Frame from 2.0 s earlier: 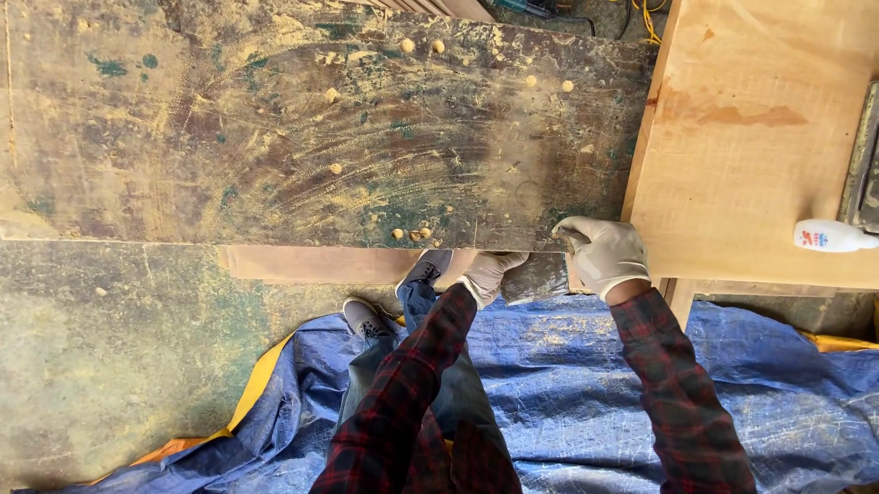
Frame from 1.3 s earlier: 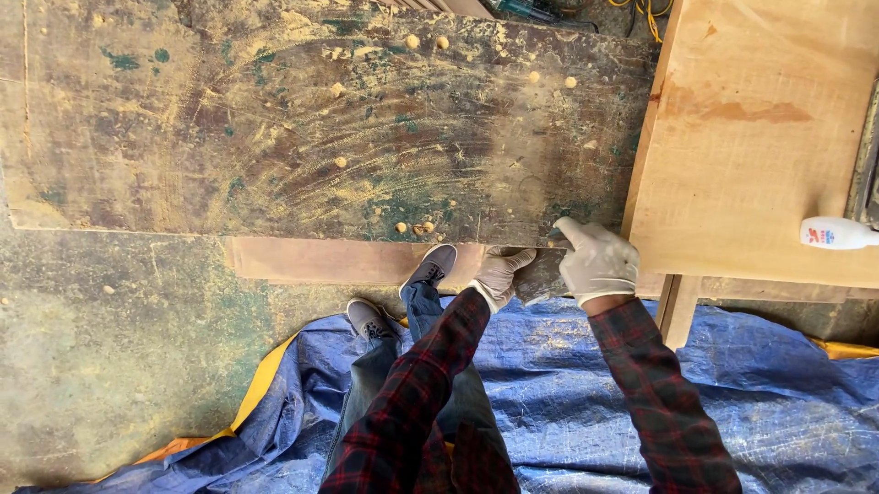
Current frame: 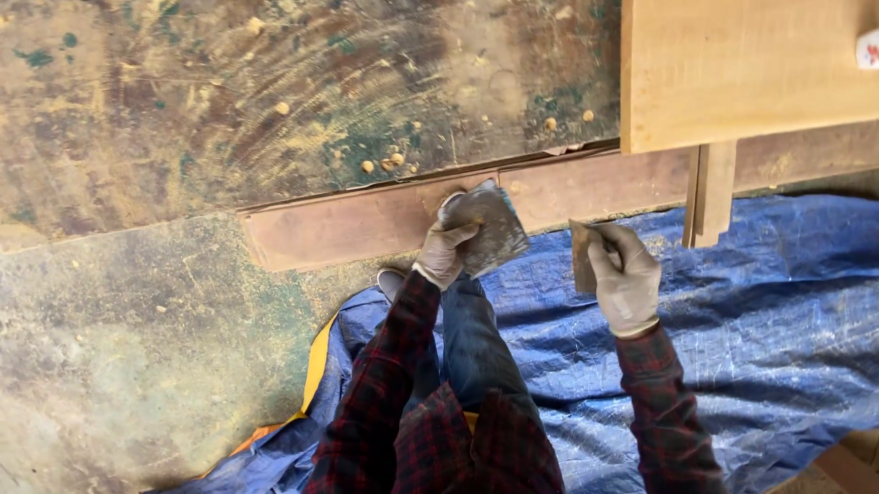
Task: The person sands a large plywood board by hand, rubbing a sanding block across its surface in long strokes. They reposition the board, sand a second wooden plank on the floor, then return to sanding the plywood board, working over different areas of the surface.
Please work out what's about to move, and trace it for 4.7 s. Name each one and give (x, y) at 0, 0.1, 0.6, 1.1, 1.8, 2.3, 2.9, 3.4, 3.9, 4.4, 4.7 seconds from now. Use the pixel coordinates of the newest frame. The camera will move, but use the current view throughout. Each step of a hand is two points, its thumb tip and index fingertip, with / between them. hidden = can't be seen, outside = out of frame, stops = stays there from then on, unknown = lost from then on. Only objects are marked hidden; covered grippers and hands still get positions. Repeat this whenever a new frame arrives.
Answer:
large gray-blue sandpaper piece: (488, 228) (479, 233) (472, 258) (503, 263) (429, 246) (420, 233) (463, 220) (463, 223) (455, 226) (442, 227) (459, 225)
small brown-blue sandpaper piece: (586, 255) (592, 287) (599, 298) (628, 284) (598, 209) (553, 207) (482, 208) (485, 206) (468, 214) (449, 227) (495, 134)
left hand: (479, 231)/(481, 216) (473, 235)/(473, 213) (467, 255)/(465, 234) (495, 262)/(493, 250) (424, 244)/(422, 238) (421, 233)/(421, 230) (462, 221)/(460, 215) (461, 222)/(458, 214) (450, 226)/(447, 219) (442, 228)/(439, 222) (450, 223)/(448, 218)
right hand: (589, 245)/(591, 230) (599, 277)/(601, 265) (600, 297)/(602, 284) (627, 286)/(631, 275) (596, 207)/(601, 207) (547, 210)/(554, 201) (484, 218)/(486, 199) (490, 215)/(484, 204) (473, 221)/(467, 209) (454, 219)/(451, 215) (493, 134)/(494, 132)

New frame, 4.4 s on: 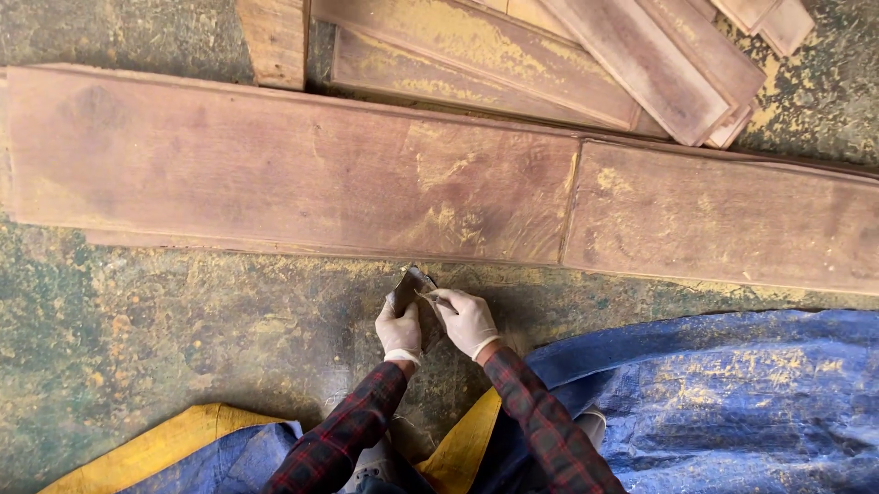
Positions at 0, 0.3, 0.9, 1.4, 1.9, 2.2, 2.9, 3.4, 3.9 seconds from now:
large gray-blue sandpaper piece: (413, 296) (446, 300) (468, 296) (468, 325) (428, 446) hidden hidden hidden hidden
small brown-blue sandpaper piece: (435, 303) (562, 149) (481, 270) (524, 225) (652, 333) outside hidden hidden hidden
left hand: (414, 299)/(409, 288) (432, 294)/(428, 284) (466, 282)/(463, 277) (452, 314)/(451, 301) (382, 435)/(380, 373) unknown
right hand: (446, 291)/(442, 282) (561, 148)/(562, 146) (506, 278)/(488, 257) (533, 231)/(530, 212) (647, 325)/(638, 288) outside unknown

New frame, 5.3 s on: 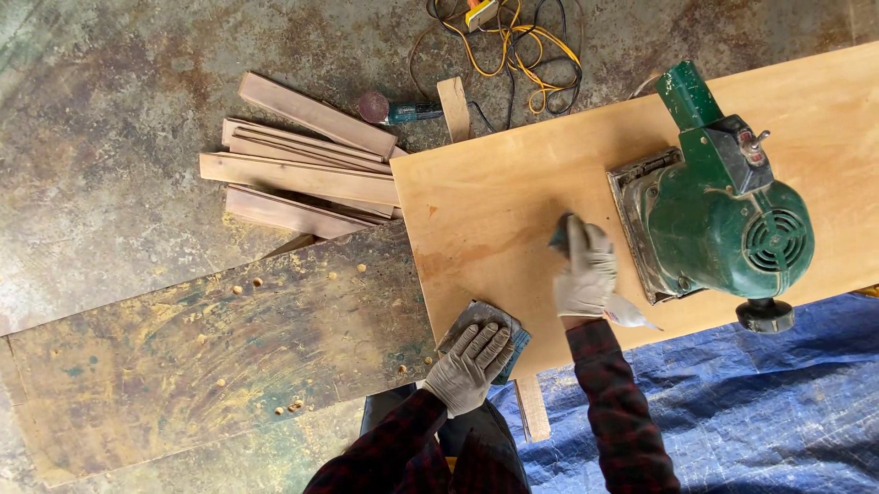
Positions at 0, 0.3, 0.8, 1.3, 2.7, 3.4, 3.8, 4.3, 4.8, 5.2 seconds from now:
large gray-blue sandpaper piece: (486, 339) (484, 339) (501, 348) (503, 357) (501, 356) (520, 355) (515, 360) (518, 367) (514, 359) (516, 355)
small brown-blue sandpaper piece: (564, 236) (509, 267) (501, 276) (536, 249) (579, 233) (547, 243) (492, 281) (499, 270) (470, 268) (517, 254)
left hand: (492, 375)/(509, 344) (490, 373)/(509, 345) (500, 387)/(525, 367) (505, 393)/(528, 368) (504, 391)/(527, 365) (526, 391)/(547, 366) (527, 382)/(545, 357) (532, 393)/(547, 369) (528, 386)/(540, 362) (524, 386)/(546, 362)
right hand: (560, 260)/(557, 221) (530, 276)/(516, 251) (519, 281)/(492, 257) (546, 265)/(535, 234) (571, 259)/(562, 225) (541, 267)/(545, 232) (517, 282)/(506, 254) (509, 282)/(502, 251) (486, 276)/(474, 242) (539, 266)/(529, 234)

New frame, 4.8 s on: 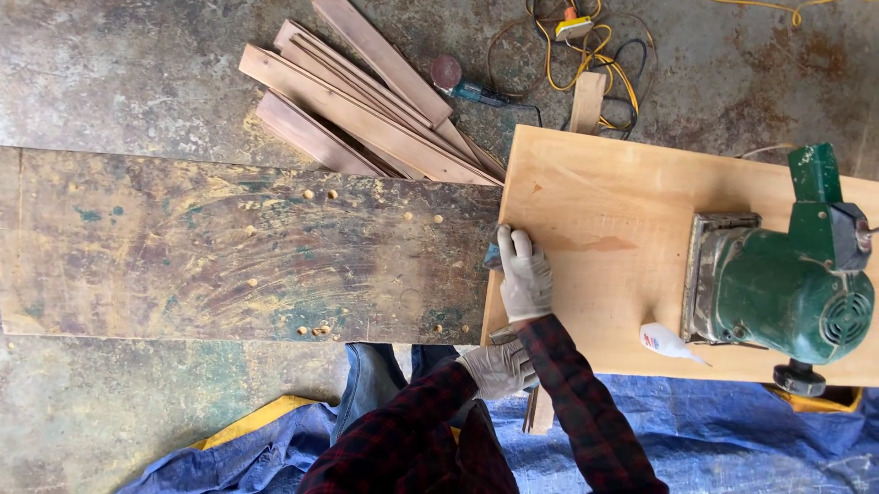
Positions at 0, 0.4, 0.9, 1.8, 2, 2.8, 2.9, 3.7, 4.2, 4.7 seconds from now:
large gray-blue sandpaper piece: (514, 351) (518, 348) (522, 347) (515, 344) (518, 338) (270, 290) (279, 290) (343, 313) (359, 317) (382, 313)
small brown-blue sandpaper piece: (496, 255) (545, 249) (561, 254) (584, 237) (565, 259) (469, 275) (419, 298) (594, 217) (536, 244) (530, 228)
left hand: (523, 379)/(539, 359) (521, 380)/(547, 360) (519, 380)/(545, 359) (513, 376)/(538, 354) (513, 369)/(542, 350) (245, 303)/(240, 284) (247, 299)/(243, 279) (340, 331)/(325, 305) (364, 337)/(354, 310) (381, 331)/(374, 303)
right hand: (511, 266)/(506, 230) (563, 265)/(563, 232) (564, 269)/(552, 237) (583, 261)/(584, 226) (579, 262)/(576, 237) (498, 291)/(503, 265) (449, 295)/(438, 275) (573, 240)/(597, 208) (565, 252)/(571, 213) (549, 241)/(543, 204)

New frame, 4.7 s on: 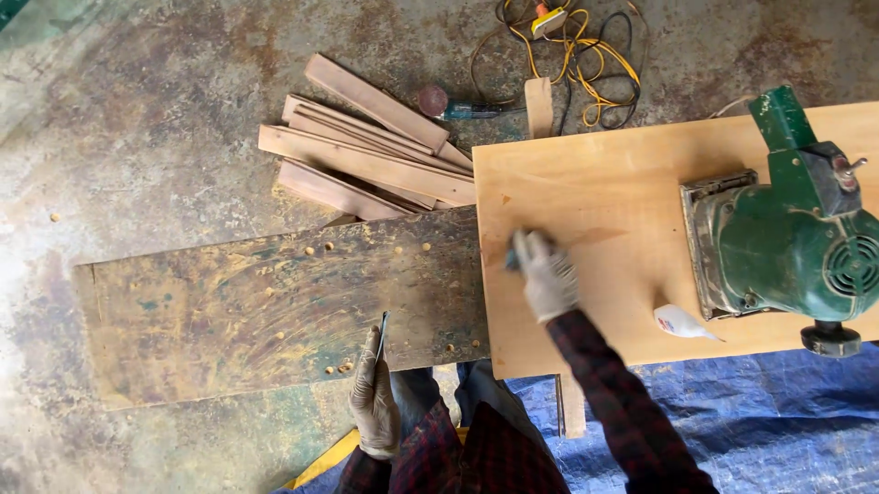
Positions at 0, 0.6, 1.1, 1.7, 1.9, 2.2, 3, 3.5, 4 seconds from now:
large gray-blue sandpaper piece: (380, 346) (370, 352) (367, 348) (374, 342) (371, 342) (405, 337) (514, 347) (534, 342) (540, 341)
small brown-blue sandpaper piece: (518, 251) (543, 214) (495, 244) (507, 227) (506, 291) (510, 275) (518, 273) (553, 244) (573, 222)
left hand: (381, 364)/(372, 338) (372, 371)/(363, 345) (368, 372)/(359, 345) (368, 372)/(362, 344) (371, 367)/(365, 340) (398, 363)/(395, 335) (536, 385)/(556, 351) (555, 369)/(568, 333) (551, 370)/(570, 337)
right hand: (538, 261)/(527, 228) (537, 230)/(521, 208) (495, 262)/(485, 240) (522, 231)/(502, 216) (528, 287)/(498, 267) (513, 288)/(514, 251) (544, 275)/(538, 247) (552, 270)/(549, 236) (554, 259)/(545, 234)

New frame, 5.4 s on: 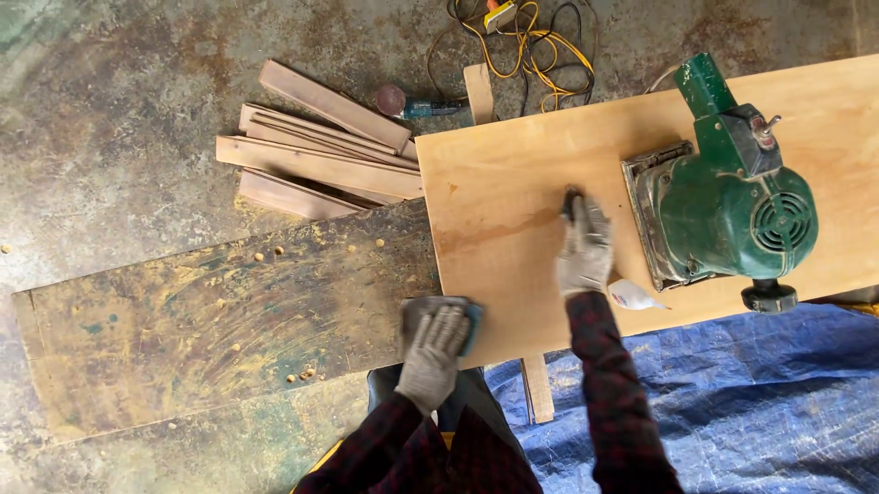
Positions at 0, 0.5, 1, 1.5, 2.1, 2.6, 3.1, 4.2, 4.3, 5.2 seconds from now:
large gray-blue sandpaper piece: (441, 325) (284, 334) (314, 304) (467, 290) (407, 317) (252, 407) (258, 424) (490, 277) (502, 276) (509, 293)
small brown-blue sandpaper piece: (573, 207) (562, 193) (586, 191) (539, 298) (430, 301) (256, 381) (276, 396) (603, 222) (588, 226) (569, 144)
small white glue bottle: (633, 295) (633, 295) (633, 295) (633, 295) (633, 295) (398, 298) (234, 261) stops
left hand: (447, 349)/(467, 313) (283, 344)/(265, 320) (314, 316)/(292, 287) (434, 274)/(464, 260) (417, 325)/(408, 305) (256, 406)/(249, 395) (270, 415)/(264, 398) (487, 302)/(512, 270) (508, 307)/(524, 270) (514, 317)/(532, 279)
right hand: (558, 230)/(566, 201) (543, 227)/(555, 191) (552, 230)/(571, 190) (552, 298)/(547, 284) (607, 279)/(644, 272) (415, 292)/(422, 272) (293, 300)/(300, 253) (604, 249)/(605, 230) (583, 248)/(591, 223) (553, 185)/(557, 152)

